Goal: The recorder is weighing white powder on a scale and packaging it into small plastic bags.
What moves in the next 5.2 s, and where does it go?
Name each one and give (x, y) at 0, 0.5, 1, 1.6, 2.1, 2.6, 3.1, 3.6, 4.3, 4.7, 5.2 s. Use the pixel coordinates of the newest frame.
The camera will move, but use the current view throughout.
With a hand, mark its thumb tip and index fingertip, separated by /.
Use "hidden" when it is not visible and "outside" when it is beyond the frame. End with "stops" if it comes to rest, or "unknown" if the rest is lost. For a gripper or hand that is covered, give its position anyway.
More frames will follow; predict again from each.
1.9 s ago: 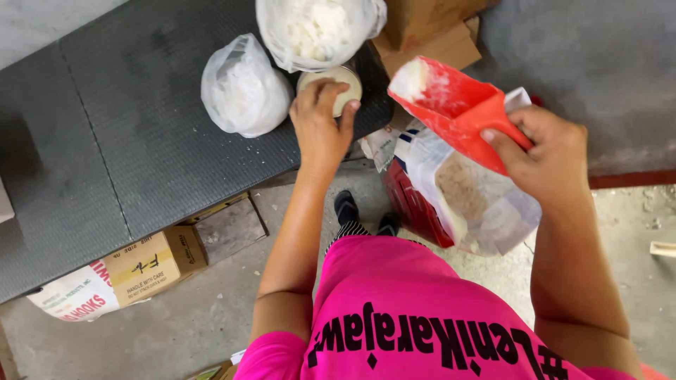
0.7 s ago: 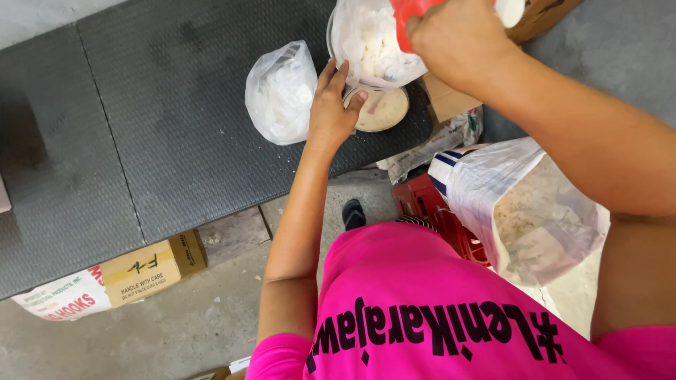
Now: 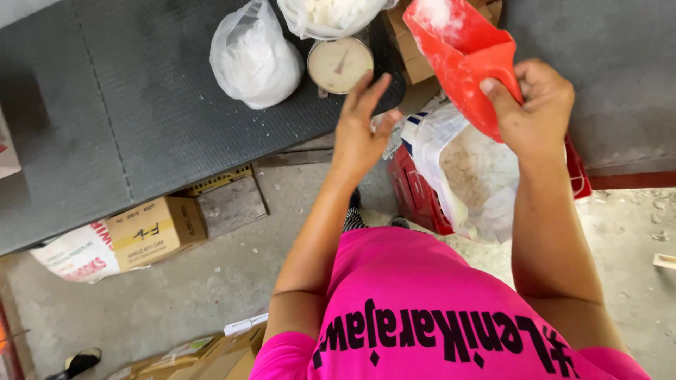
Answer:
red plastic scoop: (467, 61) (514, 154) (465, 174) (456, 169) (463, 173) (512, 168) (404, 61) (324, 3) outside outside (445, 54)
left hand: (396, 113)/(384, 75) (439, 177)/(451, 153) (426, 187)/(424, 155) (429, 190)/(425, 154) (438, 189)/(435, 154) (425, 156)/(423, 121) (328, 93)/(313, 53) (297, 48)/(284, 12) (289, 39)/(275, 1) (291, 38)/outside (376, 75)/(374, 36)
right hand: (489, 81)/(499, 88) (532, 178)/(542, 181) (474, 189)/(481, 179) (462, 180)/(471, 171) (472, 184)/(482, 177) (545, 188)/(556, 184) (435, 78)/(448, 70) (339, 6)/outside outside outside (470, 74)/(477, 73)

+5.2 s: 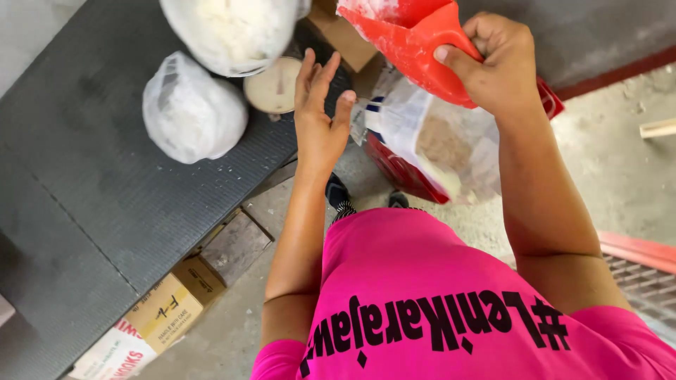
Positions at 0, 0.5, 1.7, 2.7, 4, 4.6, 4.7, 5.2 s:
red plastic scoop: (412, 42) (514, 124) (443, 128) (502, 114) outside (284, 3) (312, 7) (498, 98)
left hand: (349, 91)/(334, 55) (432, 126)/(440, 101) (432, 144)/(430, 110) (415, 118)/(411, 82) (243, 79)/(219, 53) (233, 68)/(200, 34) (255, 72)/(228, 34) (398, 108)/(400, 78)
right hand: (445, 52)/(452, 49) (533, 144)/(542, 148) (449, 141)/(456, 134) (532, 131)/(544, 123) (249, 15)/(248, 6) (323, 24)/(334, 25) (349, 30)/(360, 33) (522, 128)/(531, 134)

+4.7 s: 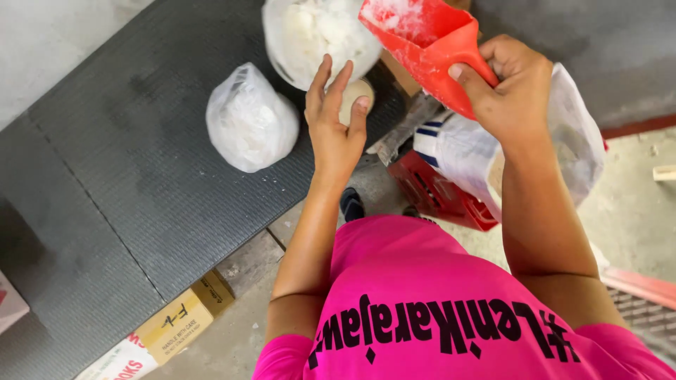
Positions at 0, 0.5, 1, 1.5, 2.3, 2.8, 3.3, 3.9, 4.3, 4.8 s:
red plastic scoop: (428, 44) (595, 142) (532, 174) (507, 166) (534, 161) (572, 145) (434, 80) (327, 10) (329, 5) (384, 22)
left hand: (362, 99)/(347, 64) (491, 143)/(499, 116) (502, 174)/(515, 142) (499, 175)/(513, 143) (506, 168)/(520, 135) (492, 143)/(501, 112) (341, 120)/(327, 91) (318, 96)/(298, 62) (321, 94)/(292, 67) (317, 91)/(288, 62)
right hand: (462, 69)/(473, 72) (619, 173)/(628, 180) (538, 189)/(544, 186) (511, 182)/(520, 179) (550, 181)/(560, 178) (603, 169)/(612, 168) (472, 90)/(482, 85) (350, 31)/(342, 20) (350, 23)/(354, 15) (412, 39)/(424, 31)

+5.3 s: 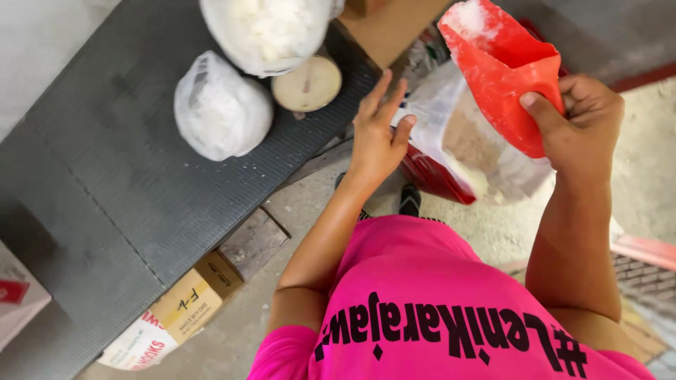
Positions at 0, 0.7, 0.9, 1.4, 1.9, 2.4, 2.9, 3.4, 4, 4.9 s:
red plastic scoop: (503, 76) (482, 152) (482, 149) (463, 143) (480, 138) (536, 130) (419, 57) outside outside (481, 93)
left hand: (412, 119)/(405, 83) (448, 149)/(449, 113) (448, 147)/(448, 112) (447, 145)/(448, 113) (455, 146)/(461, 115) (447, 118)/(452, 87) (311, 92)/(292, 61) (285, 89)/(260, 55) (278, 86)/(257, 51) (425, 141)/(421, 110)
right hand: (532, 99)/(537, 102) (494, 166)/(495, 157) (491, 166)/(493, 154) (473, 162)/(479, 147) (493, 157)/(501, 150) (565, 152)/(577, 149) (470, 68)/(482, 57) (323, 14)/(321, 3) (349, 9)/outside (504, 105)/(511, 107)

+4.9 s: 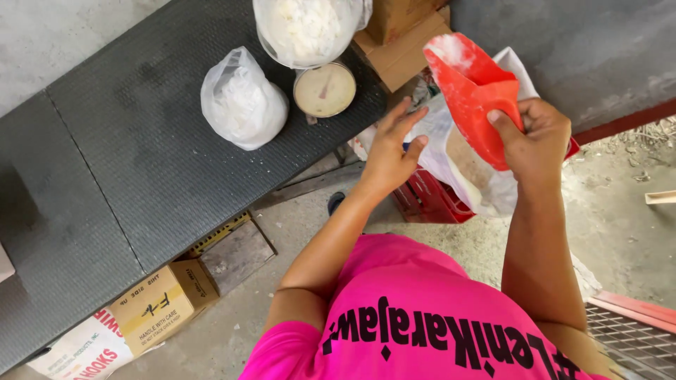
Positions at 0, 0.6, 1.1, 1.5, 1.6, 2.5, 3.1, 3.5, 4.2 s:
red plastic scoop: (475, 93) (513, 154) (467, 103) (323, 20) (302, 7) (479, 112) (469, 163) (483, 183) (483, 183)
left hand: (424, 138)/(424, 109) (468, 192)/(472, 164) (423, 184)/(421, 157) (339, 160)/(329, 133) (308, 157)/(298, 132) (412, 157)/(414, 130) (428, 178)/(429, 151) (335, 130)/(323, 103) (289, 76)/(274, 54)
right hand: (494, 112)/(500, 114) (525, 167)/(535, 166) (491, 125)/(504, 122) (348, 52)/(346, 46) (321, 39)/(322, 35) (495, 130)/(501, 131) (477, 171)/(484, 159) (420, 111)/(425, 92) (353, 30)/(363, 12)

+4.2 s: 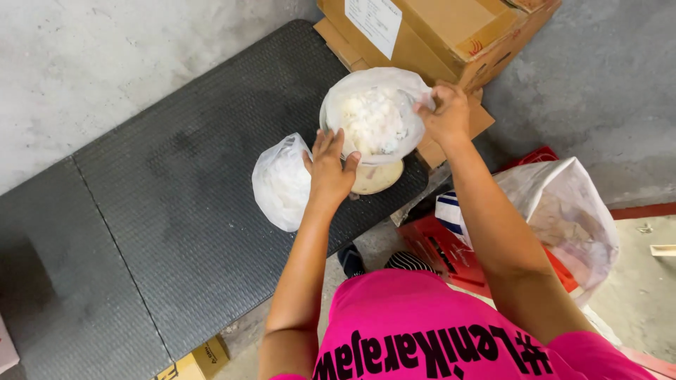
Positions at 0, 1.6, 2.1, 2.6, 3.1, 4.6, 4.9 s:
translucent plastic bag of white powder: (375, 116) (392, 127) (402, 141) (402, 141) (402, 141) (384, 128) (384, 131)
left hand: (357, 157)/(341, 133) (334, 151)/(332, 128) (336, 269)/(317, 248) (430, 299)/(414, 275) (412, 183)/(399, 155) (394, 141)/(392, 136) (373, 139)/(377, 132)
right hand: (414, 106)/(429, 92) (465, 104)/(472, 108) (471, 271)/(491, 232) (540, 317)/(547, 288) (501, 210)/(516, 180) (405, 128)/(426, 82) (416, 105)/(405, 104)

